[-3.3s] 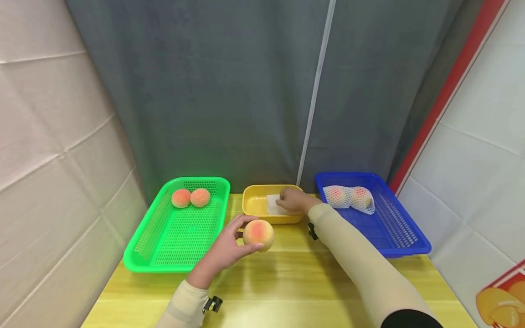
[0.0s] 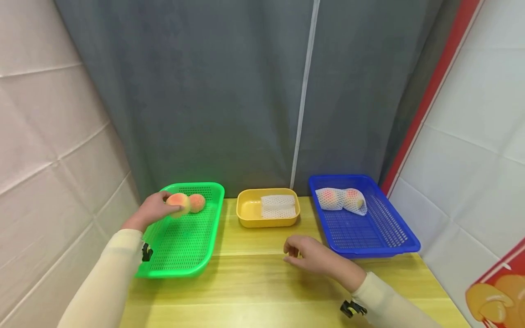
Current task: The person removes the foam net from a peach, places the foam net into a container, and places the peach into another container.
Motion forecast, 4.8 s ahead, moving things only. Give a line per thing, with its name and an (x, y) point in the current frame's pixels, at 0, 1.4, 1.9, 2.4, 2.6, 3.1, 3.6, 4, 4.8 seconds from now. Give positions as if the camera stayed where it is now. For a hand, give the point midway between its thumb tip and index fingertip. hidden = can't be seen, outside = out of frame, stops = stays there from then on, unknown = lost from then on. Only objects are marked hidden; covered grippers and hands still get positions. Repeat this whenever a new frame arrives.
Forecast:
yellow-pink peach: (178, 205) (173, 216) stops
left hand: (177, 204) (172, 220) (171, 219) (168, 215) (169, 213) (196, 207) (243, 229) (262, 247) (285, 241)
right hand: (285, 259) (284, 267) (282, 271) (281, 272) (281, 272) (281, 268) (283, 258) (284, 258) (303, 241)

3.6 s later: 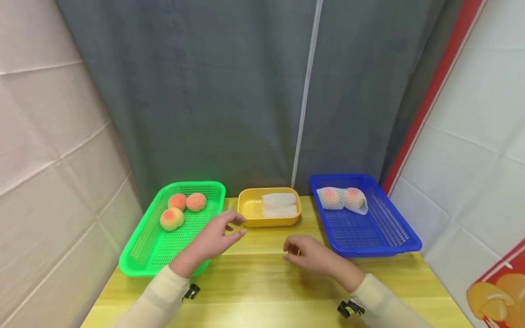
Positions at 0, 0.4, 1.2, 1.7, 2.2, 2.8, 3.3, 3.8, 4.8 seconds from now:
left hand: (245, 229) (264, 247) (287, 241) (321, 237) (349, 237) (359, 237) (358, 240) stops
right hand: (285, 258) (286, 257) (304, 240) (338, 221) (350, 216) (352, 207) (354, 190) (349, 199) (352, 195)

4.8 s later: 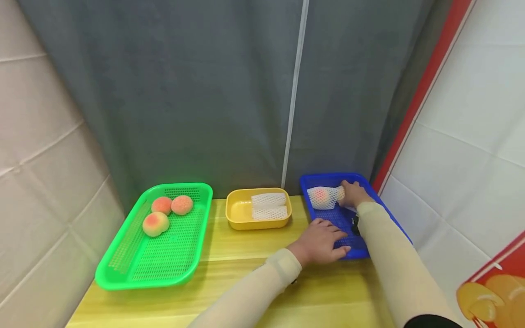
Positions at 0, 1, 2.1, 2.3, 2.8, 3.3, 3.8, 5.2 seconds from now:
yellow-pink peach: (345, 195) (338, 196) (270, 237) (266, 239) (260, 256) (259, 261) (260, 258) (265, 244)
white foam net: (342, 195) (338, 198) (266, 238) (262, 239) (256, 258) (255, 264) (257, 259) (261, 245)
left hand: (350, 244) (343, 244) (239, 233) (237, 233) (242, 239) (244, 243) (243, 245) (236, 242)
right hand: (343, 194) (335, 198) (265, 239) (261, 242) (258, 262) (257, 264) (255, 254) (263, 245)

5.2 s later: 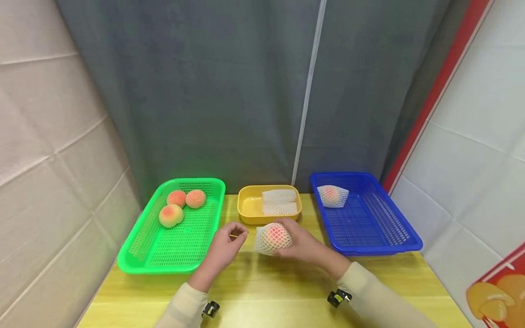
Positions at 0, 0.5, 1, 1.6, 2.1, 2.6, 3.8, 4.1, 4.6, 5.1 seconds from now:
yellow-pink peach: (276, 237) (279, 232) (276, 235) (275, 235) (270, 234) (258, 231) (247, 231) stops
white foam net: (272, 238) (276, 233) (274, 235) (273, 236) (271, 234) (274, 233) (278, 226) (276, 203) (256, 185) (250, 187)
left hand: (247, 235) (259, 234) (260, 236) (265, 239) (263, 236) (259, 232) (247, 229) (247, 229) stops
right hand: (273, 240) (276, 235) (272, 240) (269, 239) (269, 237) (281, 237) (287, 225) (281, 203) (262, 185) (257, 188)

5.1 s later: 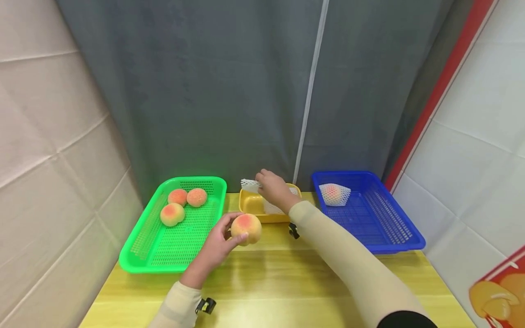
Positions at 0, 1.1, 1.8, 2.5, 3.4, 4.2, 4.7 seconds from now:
yellow-pink peach: (246, 229) (240, 227) (243, 226) (228, 216) (197, 195) (200, 209) (199, 211)
white foam net: (252, 186) (250, 205) (251, 205) (258, 206) stops
left hand: (245, 226) (240, 225) (241, 226) (223, 215) (191, 190) (196, 208) (196, 211)
right hand: (258, 187) (253, 213) (253, 207) (274, 234) (290, 256) (290, 262) (290, 265)

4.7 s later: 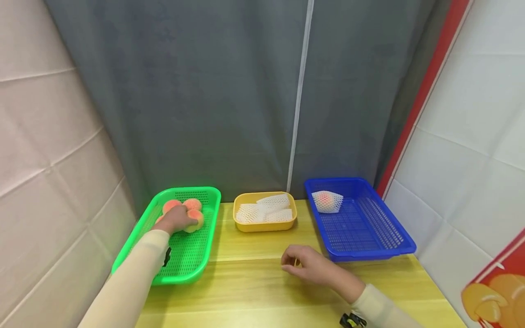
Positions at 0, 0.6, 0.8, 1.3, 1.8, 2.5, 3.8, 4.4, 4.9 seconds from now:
left hand: (190, 219) (189, 218) (188, 218) (197, 209) (232, 225) (252, 254) (310, 234) (346, 242) (355, 241)
right hand: (282, 271) (280, 273) (281, 273) (282, 270) (282, 265) (282, 264) (346, 226) (345, 220) (340, 212)

